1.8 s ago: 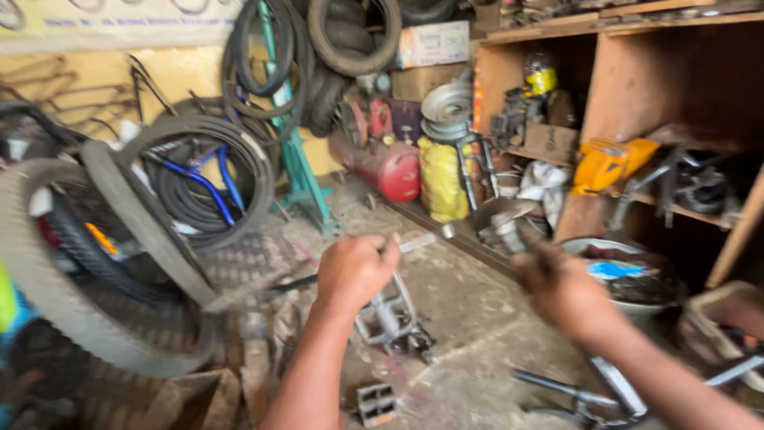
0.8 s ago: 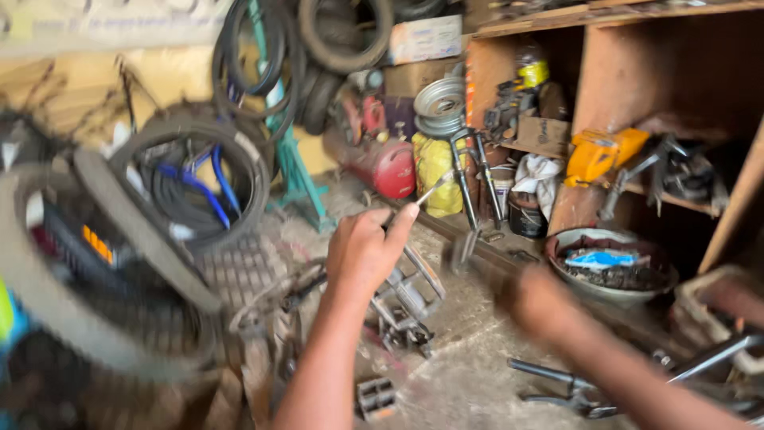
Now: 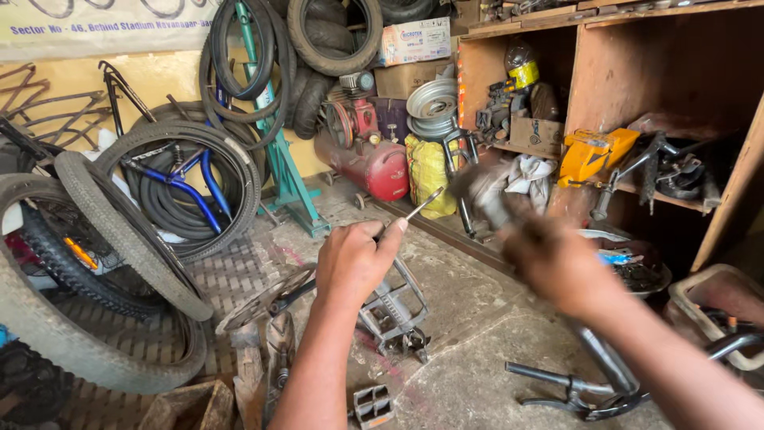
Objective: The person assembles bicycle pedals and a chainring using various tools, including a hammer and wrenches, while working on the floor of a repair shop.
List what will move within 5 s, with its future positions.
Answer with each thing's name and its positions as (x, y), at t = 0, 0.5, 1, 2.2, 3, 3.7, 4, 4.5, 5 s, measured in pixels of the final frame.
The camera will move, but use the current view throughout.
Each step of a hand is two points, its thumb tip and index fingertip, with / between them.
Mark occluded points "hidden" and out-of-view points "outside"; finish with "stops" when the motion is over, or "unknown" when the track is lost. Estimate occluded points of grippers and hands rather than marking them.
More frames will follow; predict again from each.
steel claw hammer: (501, 220) (497, 287) (494, 216) (510, 428) (496, 428) (496, 428) (496, 428) hidden hidden
silver open-ended wrench: (412, 214) (416, 199) (411, 208) (375, 195) (457, 219) (511, 178) (544, 183) (588, 165) (652, 90)
crank arm with chainring and grey pedal: (320, 284) (328, 277) (326, 284) (371, 308) (413, 296) (399, 264) (438, 257) (460, 232) (391, 180)
left hand: (402, 222)/(381, 246) (408, 204)/(384, 221) (402, 216)/(381, 242) (359, 203)/(375, 227) (432, 205)/(446, 201) (347, 180)/(384, 155) (388, 169)/(409, 144) (464, 197)/(461, 200) (412, 181)/(406, 154)
right hand: (501, 231)/(501, 211) (491, 287)/(494, 276) (501, 223)/(499, 197) (519, 429)/outside (469, 180)/(472, 212) (467, 206)/(490, 170) (504, 169)/(516, 166) (576, 140)/(582, 142) (570, 149)/(567, 143)

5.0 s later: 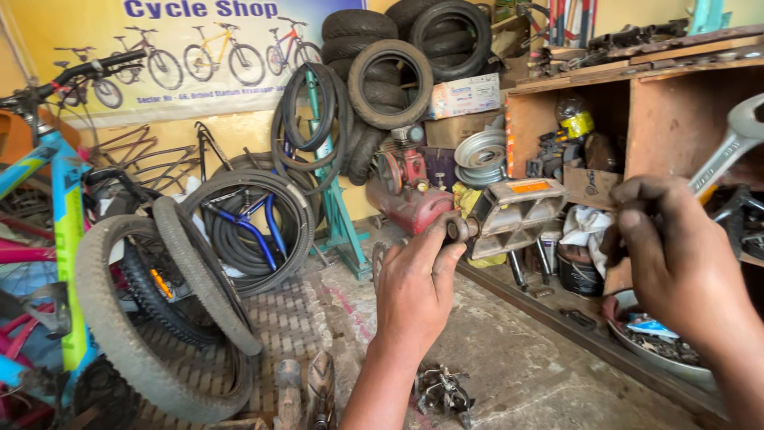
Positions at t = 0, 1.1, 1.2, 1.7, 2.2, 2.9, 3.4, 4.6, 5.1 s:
silver open-ended wrench: (716, 165) (473, 261) (474, 265) (478, 265) (476, 274) (485, 273) (502, 298) (515, 357) (493, 319)
crank arm with chainring and grey pedal: (439, 245) (418, 245) (417, 246) (427, 253) (443, 269) (469, 308) (474, 331) (541, 401) (502, 375)
left hand: (459, 246)/(454, 221) (425, 234)/(415, 204) (426, 235)/(415, 207) (443, 236)/(431, 211) (455, 254)/(439, 220) (460, 262)/(460, 245) (489, 295)/(465, 238) (524, 364)/(521, 354) (486, 332)/(487, 334)
right hand: (626, 219)/(623, 213) (486, 297)/(485, 269) (486, 300)/(481, 275) (483, 298)/(477, 287) (489, 280)/(477, 288) (494, 287)/(485, 278) (509, 273)/(496, 281) (520, 324)/(524, 308) (552, 294)/(562, 287)

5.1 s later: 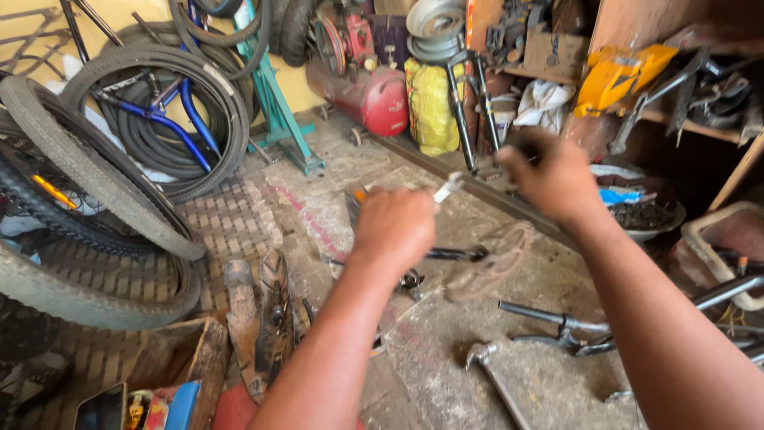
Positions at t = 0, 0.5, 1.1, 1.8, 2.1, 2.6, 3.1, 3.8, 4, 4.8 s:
steel claw hammer: (501, 392) (502, 387) (523, 311) (481, 307) (474, 329) (488, 346) (473, 346) (483, 359) stops
silver open-ended wrench: (432, 201) (400, 213) (420, 268) (445, 317) (452, 312) (462, 305) (462, 305) (436, 307) (439, 281) (428, 297)
crank arm with chainring and grey pedal: (439, 253) (402, 264) (405, 310) (421, 347) (385, 347) (380, 338) (375, 353) (391, 363) (403, 362) (419, 349)
left hand: (424, 213)/(425, 215) (401, 221)/(396, 225) (410, 270)/(411, 273) (427, 315)/(433, 322) (357, 322)/(357, 325) (361, 328)/(361, 333) (353, 347)/(342, 363) (379, 350)/(354, 334) (387, 347)/(369, 337) (402, 322)/(381, 311)
right hand: (493, 167)/(503, 159) (503, 397)/(510, 378) (501, 303)/(514, 319) (459, 306)/(463, 305) (457, 333)/(462, 329) (481, 354)/(495, 349) (463, 328)/(468, 320) (449, 331)/(459, 321) (441, 308)/(445, 305) (441, 283)/(443, 277)

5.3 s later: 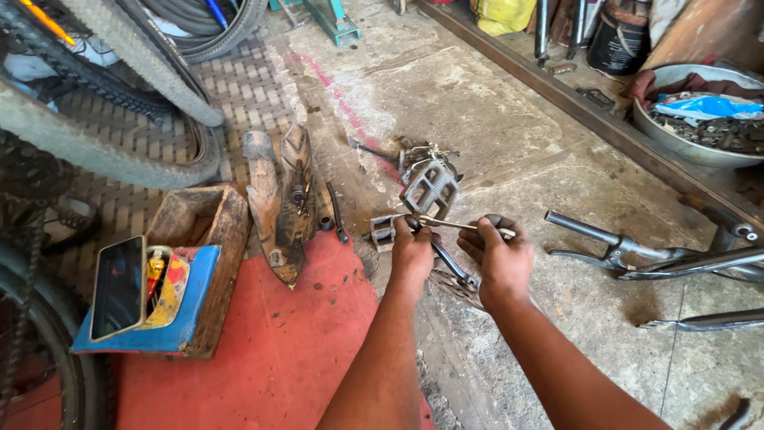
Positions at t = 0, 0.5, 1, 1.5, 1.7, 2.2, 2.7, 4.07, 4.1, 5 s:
steel claw hammer: (510, 275) (510, 275) (510, 275) (510, 275) (510, 275) (510, 275) (532, 269) (595, 178) (593, 185) (587, 212)
silver open-ended wrench: (466, 227) (471, 232) (456, 243) (468, 233) (465, 222) (444, 231) (462, 236) (473, 220) (474, 219) (479, 225)
crank arm with chainring and grey pedal: (442, 253) (444, 252) (444, 257) (458, 241) (456, 231) (441, 242) (448, 242) (459, 230) stops
left hand: (428, 228)/(413, 214) (430, 226)/(418, 214) (440, 222)/(418, 218) (470, 217)/(457, 220) (468, 212)/(466, 217) (455, 216)/(451, 212) (459, 213)/(449, 211) (474, 197)/(462, 206) (475, 198)/(464, 206) (485, 204)/(472, 213)
right hand: (484, 223)/(489, 220) (493, 233)/(487, 229) (452, 252)/(446, 246) (458, 238)/(465, 248) (460, 229)/(464, 239) (491, 238)/(486, 234) (536, 284)/(543, 292) (592, 234)/(592, 186) (591, 232)/(591, 180) (586, 238)/(591, 196)

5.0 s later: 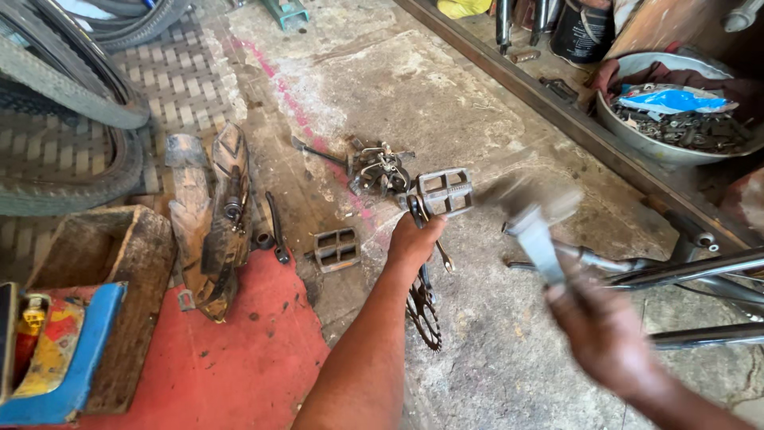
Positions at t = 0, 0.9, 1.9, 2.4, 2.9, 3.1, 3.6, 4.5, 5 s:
steel claw hammer: (549, 265) (491, 323) (511, 321) (512, 394) stops
silver open-ended wrench: (437, 244) (425, 251) (410, 259) (445, 138) (569, 41) (589, 14) (639, 2) (545, 188) outside
crank arm with chainring and grey pedal: (420, 248) (416, 255) (405, 265) (441, 183) (539, 109) (556, 98) (601, 99) (547, 116) (398, 27)
left hand: (443, 220)/(430, 229) (436, 227)/(422, 231) (403, 229)/(409, 239) (458, 145)/(438, 136) (476, 186)/(486, 195) (501, 212)/(521, 213) (584, 215)/(584, 234) (499, 187)/(493, 235) (419, 175)/(401, 212)
right hand: (549, 276)/(555, 224) (496, 333)/(492, 310) (510, 327)/(514, 315) (439, 185)/(450, 184) (558, 55)/(538, 99) (561, 50)/(551, 86) (638, 36)/(610, 64) (535, 199)/(539, 182) outside

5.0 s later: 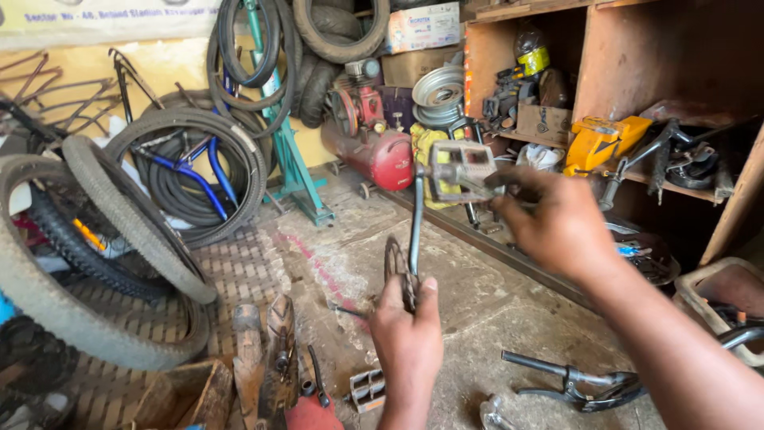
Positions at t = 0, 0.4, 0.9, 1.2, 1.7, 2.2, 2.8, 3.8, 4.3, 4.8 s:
silver open-ended wrench: (480, 189) (484, 193) (491, 211) (504, 203) (478, 272) (484, 199) (550, 193) (417, 233) (434, 199) (469, 171)
crank arm with chainring and grey pedal: (417, 227) (435, 235) (458, 234) (494, 248) (447, 241) (417, 249) (477, 229) (381, 248) (414, 219) (452, 205)
left hand: (432, 282)/(426, 301) (456, 294)/(441, 302) (484, 299)/(463, 289) (485, 297)/(490, 295) (446, 291)/(447, 299) (422, 307)/(410, 308) (473, 282)/(457, 278) (400, 275)/(390, 285) (399, 256)/(413, 266) (375, 249)/(385, 263)
right hand: (495, 198)/(500, 168) (502, 201)/(498, 188) (496, 225)/(495, 235) (508, 222)/(506, 215) (492, 282)/(495, 282) (504, 194)/(504, 202) (577, 184)/(562, 180) (423, 244)/(420, 239) (426, 225)/(421, 217) (455, 191)/(446, 202)

